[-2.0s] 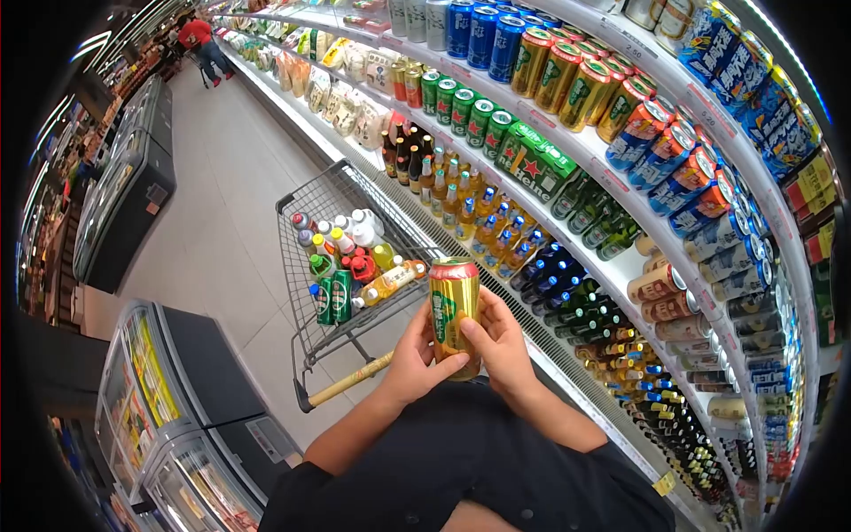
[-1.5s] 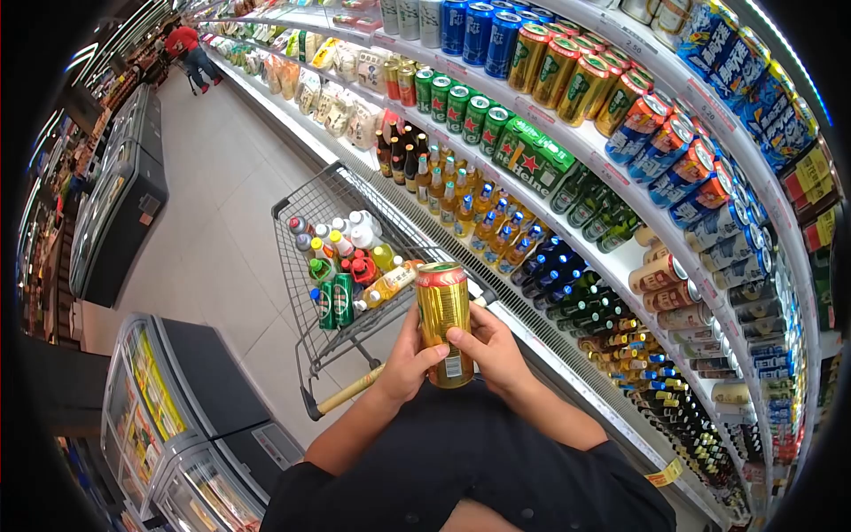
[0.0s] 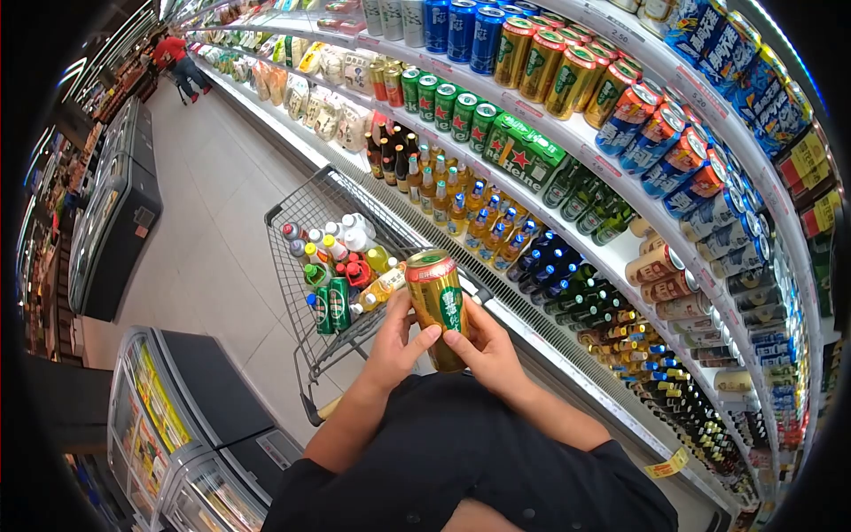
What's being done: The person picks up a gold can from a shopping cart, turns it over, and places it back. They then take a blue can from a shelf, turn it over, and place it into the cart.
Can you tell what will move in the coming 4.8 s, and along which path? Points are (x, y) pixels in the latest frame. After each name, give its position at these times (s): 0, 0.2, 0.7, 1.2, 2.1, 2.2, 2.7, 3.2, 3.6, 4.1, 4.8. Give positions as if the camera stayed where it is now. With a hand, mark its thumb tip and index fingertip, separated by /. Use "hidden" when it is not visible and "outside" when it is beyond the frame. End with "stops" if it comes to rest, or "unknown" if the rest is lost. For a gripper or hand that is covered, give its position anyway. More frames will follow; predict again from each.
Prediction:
gold beer can with green label: (440, 309) (436, 309) (428, 302) (427, 299) (435, 306) (435, 306) (432, 301) (432, 299) (427, 300) (424, 307) (417, 314)
left hand: (438, 331)/(426, 281) (434, 317)/(425, 281) (419, 306)/(420, 275) (425, 309)/(418, 271) (427, 315)/(424, 275) (426, 314)/(423, 275) (422, 310)/(421, 273) (421, 306)/(424, 270) (426, 312)/(427, 283) (417, 315)/(424, 286) (414, 322)/(418, 290)
right hand: (449, 332)/(454, 289) (444, 336)/(456, 290) (439, 332)/(453, 283) (435, 333)/(453, 282) (439, 339)/(450, 293) (438, 342)/(451, 293) (433, 347)/(449, 289) (432, 346)/(449, 287) (425, 355)/(453, 286) (427, 358)/(451, 292) (422, 362)/(444, 298)

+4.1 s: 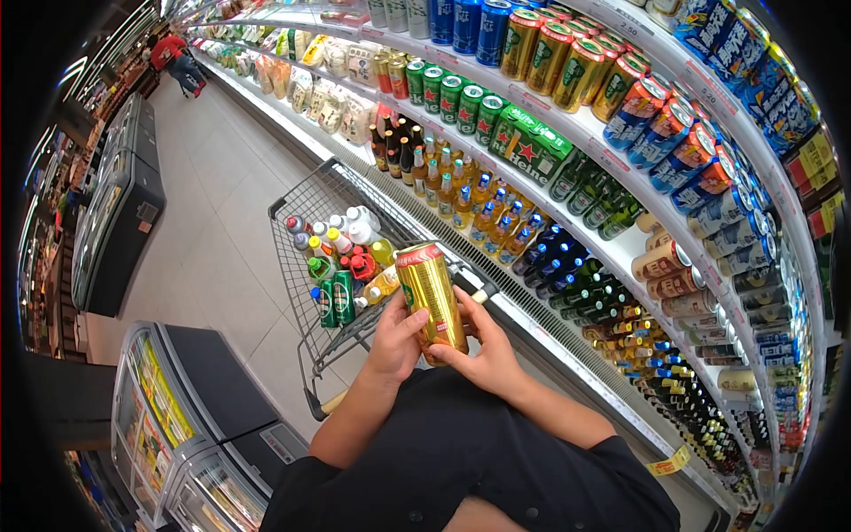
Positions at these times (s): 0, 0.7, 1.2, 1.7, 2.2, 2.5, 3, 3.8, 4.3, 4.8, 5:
gold beer can with green label: (431, 302) (425, 309) (385, 292) (309, 288) (320, 296) (321, 296) (325, 297) (326, 310) stops
left hand: (423, 310)/(430, 280) (420, 317)/(424, 284) (391, 300)/(382, 268) (323, 287)/(305, 280) (334, 308)/(312, 296) (333, 311)/(313, 300) (335, 311)/(317, 299) (399, 298)/(401, 278) (412, 323)/(414, 308) (403, 329)/(405, 311) (408, 329)/(410, 313)
right hand: (432, 353)/(457, 287) (427, 357)/(450, 292) (428, 347)/(448, 290) (436, 342)/(438, 309) (436, 346)/(432, 331) (440, 340)/(436, 333) (452, 339)/(447, 333) (616, 184)/(634, 154) (630, 104)/(652, 80) (615, 115)/(640, 78) (607, 121)/(630, 86)

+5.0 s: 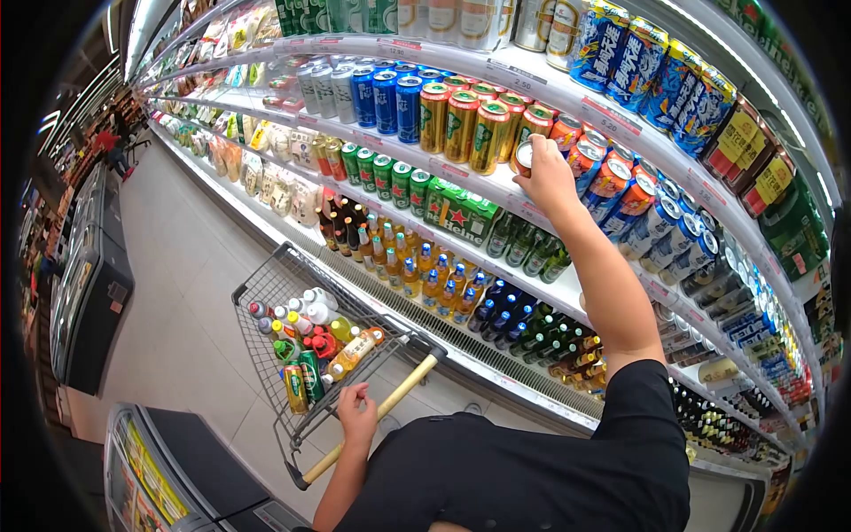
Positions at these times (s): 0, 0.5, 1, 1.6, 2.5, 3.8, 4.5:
blue and orange beer can: (529, 162) (445, 297) (402, 367) (418, 369) (410, 366) (386, 372) (388, 366)
left hand: (368, 398)/(367, 385) (366, 384)/(367, 367) (419, 400)/(386, 355) (415, 392)/(405, 349) (411, 388)/(396, 346) (376, 384)/(369, 347) (386, 374)/(371, 341)
right hand: (515, 179)/(532, 139) (431, 317)/(452, 256) (376, 392)/(396, 316) (407, 382)/(412, 346) (411, 403)/(417, 356) (403, 406)/(418, 353) (396, 415)/(415, 358)

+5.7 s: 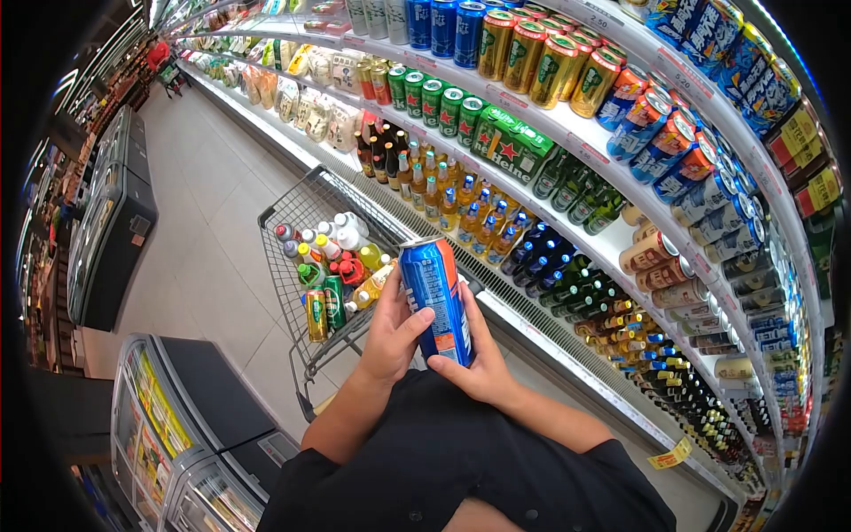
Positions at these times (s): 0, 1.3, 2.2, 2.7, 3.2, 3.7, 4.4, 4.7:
blue and orange beer can: (436, 302) (439, 296) (437, 291) (434, 292) (422, 294) (423, 301) (418, 302) (416, 303)
left hand: (432, 311)/(413, 256) (440, 314)/(426, 253) (433, 319)/(420, 249) (437, 319)/(418, 253) (417, 310)/(406, 250) (412, 310)/(414, 259) stops
right hand: (431, 361)/(465, 282) (430, 356)/(467, 277) (426, 351)/(464, 275) (423, 353)/(464, 275) (424, 357)/(464, 277) (417, 366)/(450, 278) (415, 364)/(444, 280) (414, 362)/(442, 280)

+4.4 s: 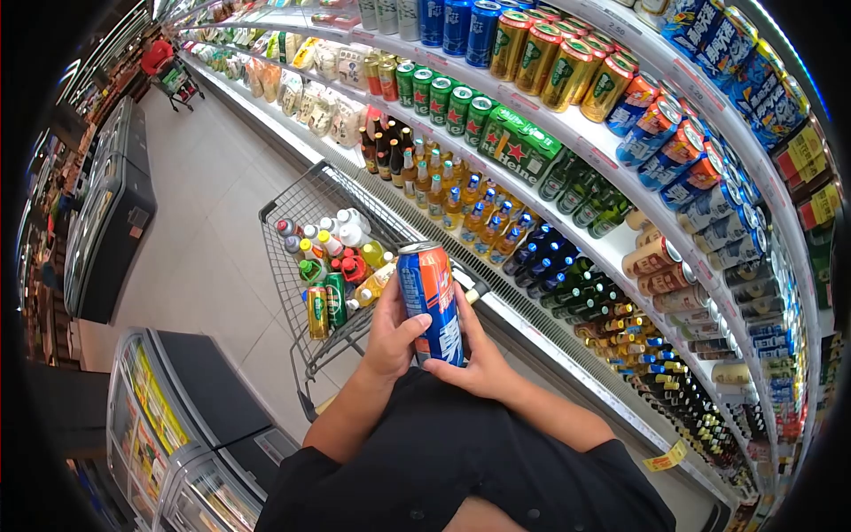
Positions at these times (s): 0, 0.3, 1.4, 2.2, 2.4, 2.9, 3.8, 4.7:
blue and orange beer can: (431, 305) (428, 305) (413, 294) (327, 286) (337, 290) (338, 286) (341, 287) (339, 295)
left hand: (427, 319)/(420, 262) (426, 319)/(417, 262) (418, 305)/(403, 259) (340, 292)/(314, 275) (349, 298)/(323, 279) (350, 296)/(324, 277) (354, 302)/(332, 277) (356, 379)/(343, 346)
right hand: (427, 367)/(457, 282) (426, 365)/(455, 282) (426, 349)/(452, 281) (413, 341)/(412, 318) (414, 342)/(413, 322) (416, 339)/(416, 323) (404, 337)/(404, 323) (508, 172)/(522, 136)

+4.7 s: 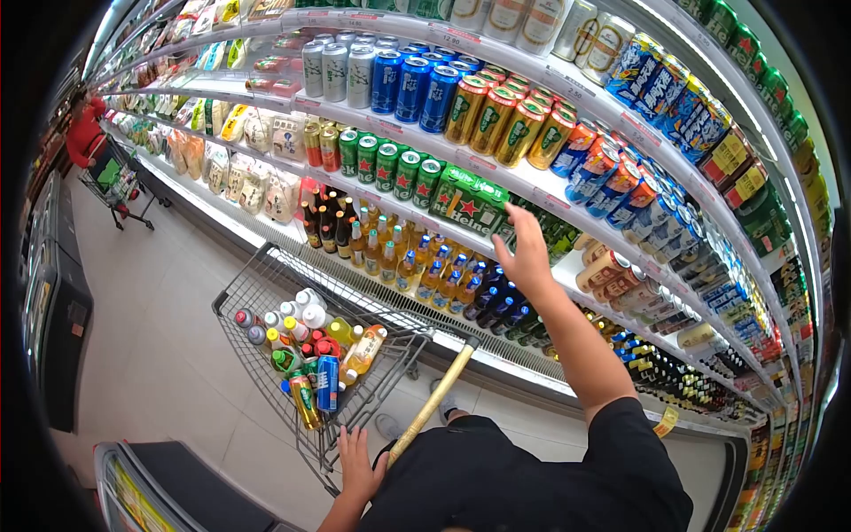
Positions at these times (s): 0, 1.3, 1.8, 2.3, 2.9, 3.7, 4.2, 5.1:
gold beer can with green label: (521, 133) (477, 261) (457, 308) (452, 313) (457, 313) (456, 313) (464, 319) (470, 314)
left hand: (386, 457)/(364, 431) (462, 330)/(426, 305) (476, 318)/(421, 294) (471, 314)/(413, 297) (480, 320)/(420, 303) (461, 323)/(416, 308) (480, 323)/(445, 301) (485, 321)/(443, 297)
right hand: (498, 238)/(508, 205) (483, 272)/(463, 224) (465, 311)/(434, 275) (479, 317)/(449, 274) (485, 338)/(460, 282) (488, 346)/(467, 291) (499, 342)/(465, 300) (504, 325)/(468, 286)

